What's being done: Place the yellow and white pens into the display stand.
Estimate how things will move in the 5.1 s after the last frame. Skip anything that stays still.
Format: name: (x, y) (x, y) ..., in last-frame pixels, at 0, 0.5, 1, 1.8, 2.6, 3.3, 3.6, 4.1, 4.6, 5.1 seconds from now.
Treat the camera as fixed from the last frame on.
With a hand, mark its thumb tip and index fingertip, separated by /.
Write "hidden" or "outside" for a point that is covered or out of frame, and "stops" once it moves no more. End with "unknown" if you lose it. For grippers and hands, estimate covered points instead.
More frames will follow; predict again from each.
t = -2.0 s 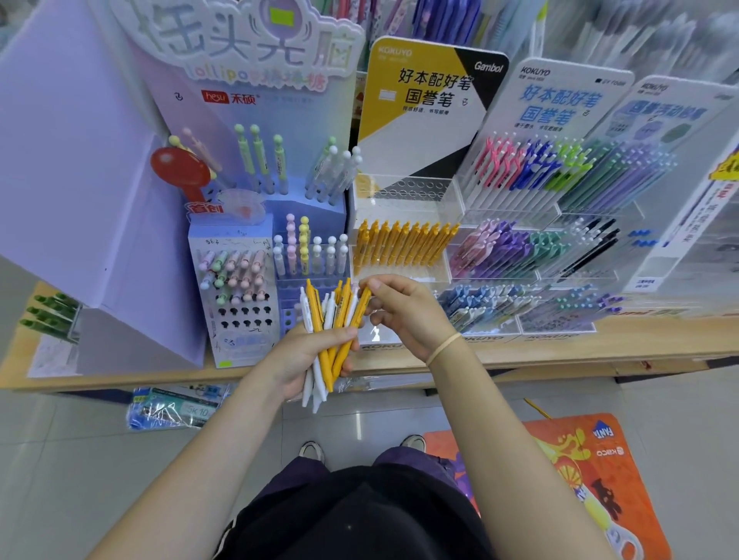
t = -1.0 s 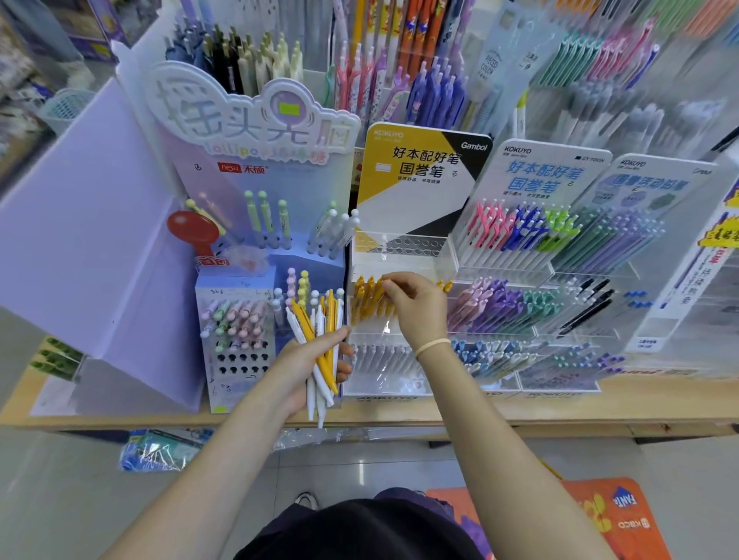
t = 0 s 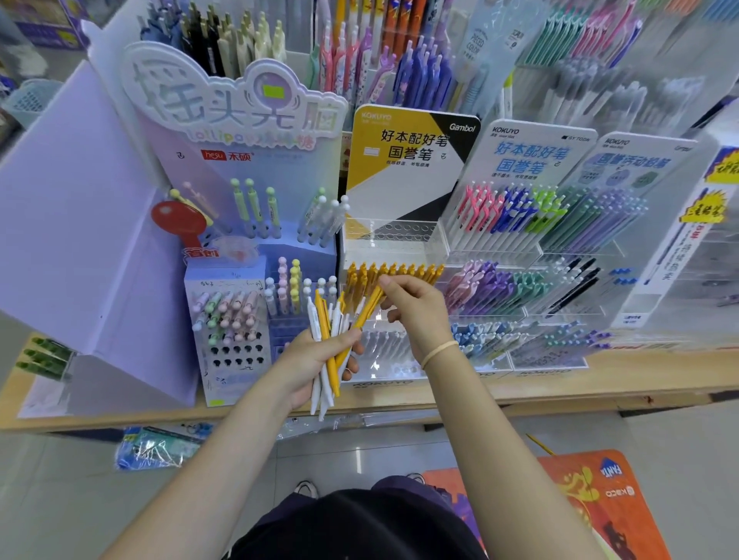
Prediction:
bunch of yellow and white pens: (327, 352) (322, 354) (322, 348) (316, 352) (328, 370) (296, 368) (299, 366) (298, 363) (302, 364) (326, 375)
yellow pen: (363, 316) (391, 286) (376, 284) (367, 291) hidden hidden hidden hidden hidden hidden
yellow pen: hidden hidden hidden (319, 330) (348, 336) (365, 290) (372, 299) (358, 294) (352, 300) hidden
yellow pen: (328, 345) (321, 343) (320, 339) (312, 343) (329, 360) (294, 357) (296, 354) (295, 352) (299, 353) (328, 371)
left hand: (359, 333)/(360, 340) (348, 330)/(352, 342) (347, 326)/(352, 329) (338, 327)/(347, 326) (365, 357)/(364, 355) (321, 339)/(323, 351) (324, 337)/(328, 351) (323, 335)/(329, 354) (328, 337)/(334, 345) (365, 369)/(367, 365)
right hand: (382, 280)/(379, 288) (417, 264)/(419, 263) (390, 262)/(392, 257) (373, 279)/(374, 276) (357, 312)/(352, 316) (395, 276)/(395, 275) (404, 278)/(402, 279) (369, 283)/(369, 286) (352, 294)/(357, 290) (341, 313)/(338, 315)

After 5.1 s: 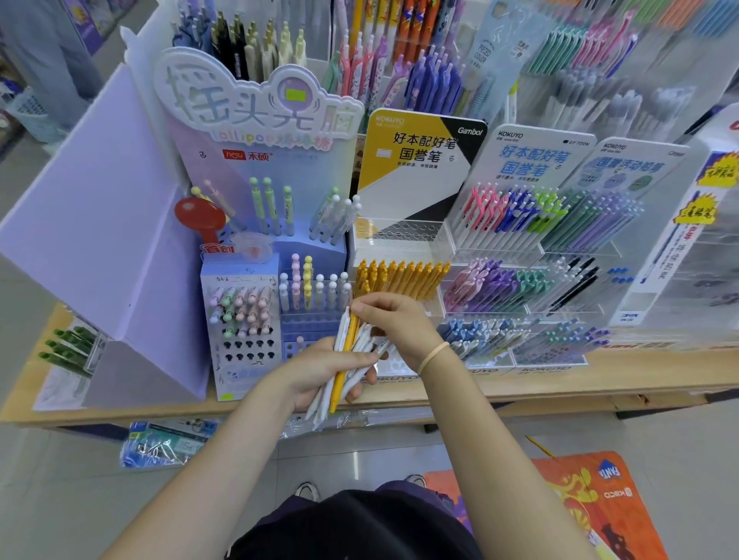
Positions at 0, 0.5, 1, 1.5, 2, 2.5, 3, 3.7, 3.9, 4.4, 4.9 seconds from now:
bunch of yellow and white pens: (341, 365) (347, 362) (328, 358) (324, 353) (328, 352) (339, 358) (324, 377) (321, 390) (318, 390) (317, 389) (330, 392)
yellow pen: (343, 361) (378, 308) (402, 282) (382, 292) (376, 295) hidden hidden hidden hidden hidden hidden
white pen: hidden hidden hidden hidden (345, 341) (370, 334) (386, 342) (370, 347) (365, 348) (362, 347) hidden
left hand: (379, 358)/(380, 356) (379, 345)/(380, 346) (350, 331)/(352, 335) (346, 327)/(352, 329) (352, 325)/(356, 332) (367, 328)/(373, 342) (345, 363)/(352, 359) (339, 368)/(351, 365) (335, 364)/(351, 362) (335, 365)/(351, 366) (353, 371)/(367, 377)
right hand: (355, 306)/(351, 308) (403, 279)/(392, 275) (434, 266)/(434, 266) (387, 281)/(389, 276) (375, 288)/(381, 289) (391, 297)/(386, 301) (403, 329)/(400, 326) (382, 336)/(379, 336) (374, 337)/(373, 336) (365, 337)/(368, 337) (369, 339)/(358, 342)

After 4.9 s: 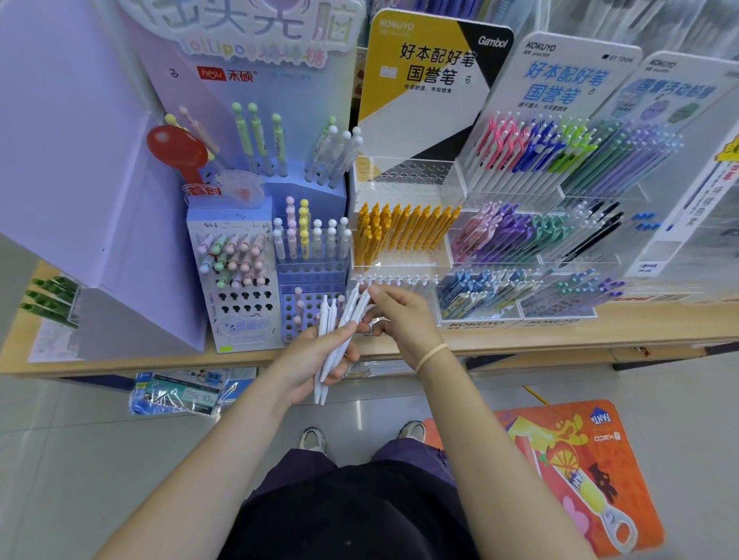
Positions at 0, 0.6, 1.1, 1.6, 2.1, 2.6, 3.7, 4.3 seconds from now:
bunch of yellow and white pens: (331, 344) (318, 334) (313, 344) (310, 345) (330, 344) (334, 342) (341, 313) (346, 303)
white pen: (352, 323) (389, 302) (375, 304) (361, 310) hidden hidden hidden hidden
white pen: hidden (329, 303) (328, 305) (327, 307) (363, 312) (392, 300) (370, 307) (373, 297)
left hand: (355, 323)/(370, 329) (335, 311)/(343, 329) (328, 315)/(340, 331) (328, 316)/(339, 331) (362, 323)/(368, 335) (350, 329)/(360, 340) (351, 318)/(358, 325) (355, 309)/(364, 316)
right hand: (372, 290)/(360, 294) (419, 280)/(415, 280) (397, 287)/(394, 286) (364, 305)/(362, 304) (385, 278)/(372, 281) (413, 277)/(404, 277) (372, 300)/(373, 297) (385, 286)/(376, 288)

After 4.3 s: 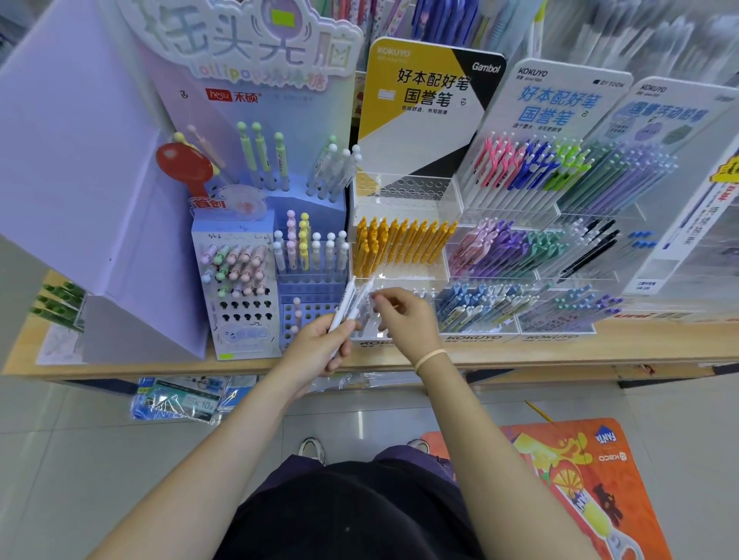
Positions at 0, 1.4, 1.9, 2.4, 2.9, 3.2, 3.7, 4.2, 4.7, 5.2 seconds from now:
white pen: (352, 307) (381, 303) (377, 306) (375, 309) hidden hidden hidden hidden hidden hidden
white pen: (341, 309) (349, 308) (347, 310) (347, 310) (373, 310) (398, 308) (385, 316) (376, 319) (373, 319) (370, 319)
left hand: (351, 320)/(359, 327) (341, 314)/(351, 328) (339, 314)/(350, 329) (339, 314)/(350, 328) (364, 316)/(375, 325) (364, 328)/(355, 294) (357, 343)/(351, 305) (358, 344)/(351, 305) (358, 342)/(352, 304) (358, 336)/(353, 301)
right hand: (380, 298)/(372, 300) (390, 288)/(387, 285) (385, 295)/(383, 290) (380, 303)/(378, 300) (390, 286)/(380, 290) (417, 286)/(411, 288) (397, 302)/(394, 299) (385, 305)/(386, 301) (377, 314)/(377, 311) (380, 312)/(379, 313)

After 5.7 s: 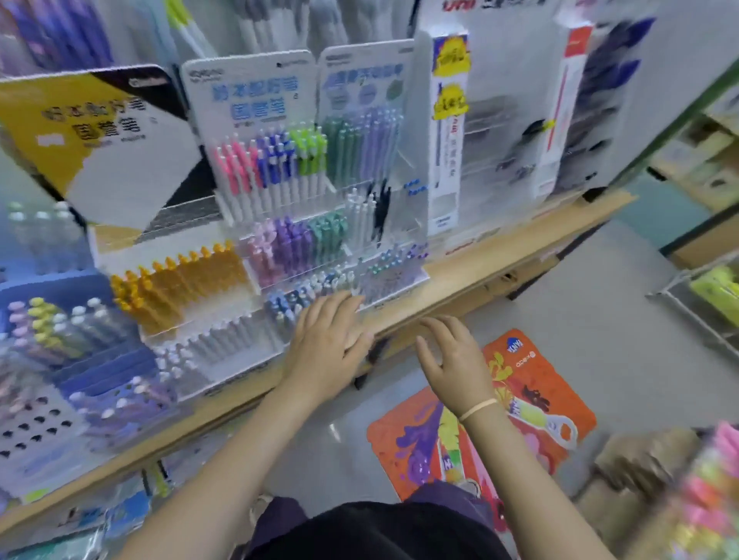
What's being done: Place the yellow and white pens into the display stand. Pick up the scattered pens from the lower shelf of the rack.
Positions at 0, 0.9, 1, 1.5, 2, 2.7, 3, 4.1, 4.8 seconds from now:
yellow pen: (463, 355) (463, 355) (463, 355) (466, 357) (509, 332) (476, 273) (473, 263) (483, 262) (476, 264)
left hand: (375, 328)/(365, 301) (506, 345)/(495, 341) (486, 350)/(478, 346) (459, 359)/(460, 356) (506, 336)/(509, 331) (483, 270)/(484, 273) (494, 265)/(475, 264) (509, 265)/(493, 261) (496, 271)/(484, 265)
right hand: (426, 338)/(427, 326) (524, 357)/(526, 356) (504, 358)/(506, 357) (478, 363)/(476, 357) (512, 326)/(509, 324) (502, 281)/(516, 263) (501, 284)/(512, 263) (504, 278)/(507, 264) (504, 280)/(504, 266)

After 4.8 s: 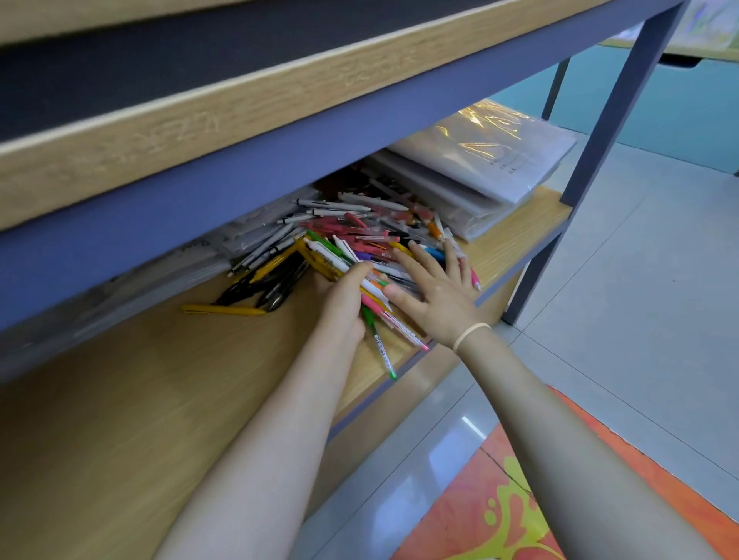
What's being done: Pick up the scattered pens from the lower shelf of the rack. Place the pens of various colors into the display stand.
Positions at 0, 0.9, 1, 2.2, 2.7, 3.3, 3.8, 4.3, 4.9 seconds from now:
yellow pen: (323, 266) (376, 288) (422, 275) hidden hidden hidden hidden hidden hidden
bunch of assorted colored pens: (360, 285) (398, 307) (434, 297) hidden hidden hidden hidden hidden hidden
green pen with clear barrel: (379, 341) (430, 407) (482, 400) hidden hidden hidden hidden hidden hidden
green gel pen: (344, 257) (395, 268) (437, 253) hidden hidden hidden hidden hidden hidden
left hand: (375, 267)/(348, 263) (433, 296)/(423, 290) (477, 286)/(461, 274) unknown
right hand: (386, 284)/(393, 247) (451, 305)/(434, 294) (469, 324)/(467, 299) unknown

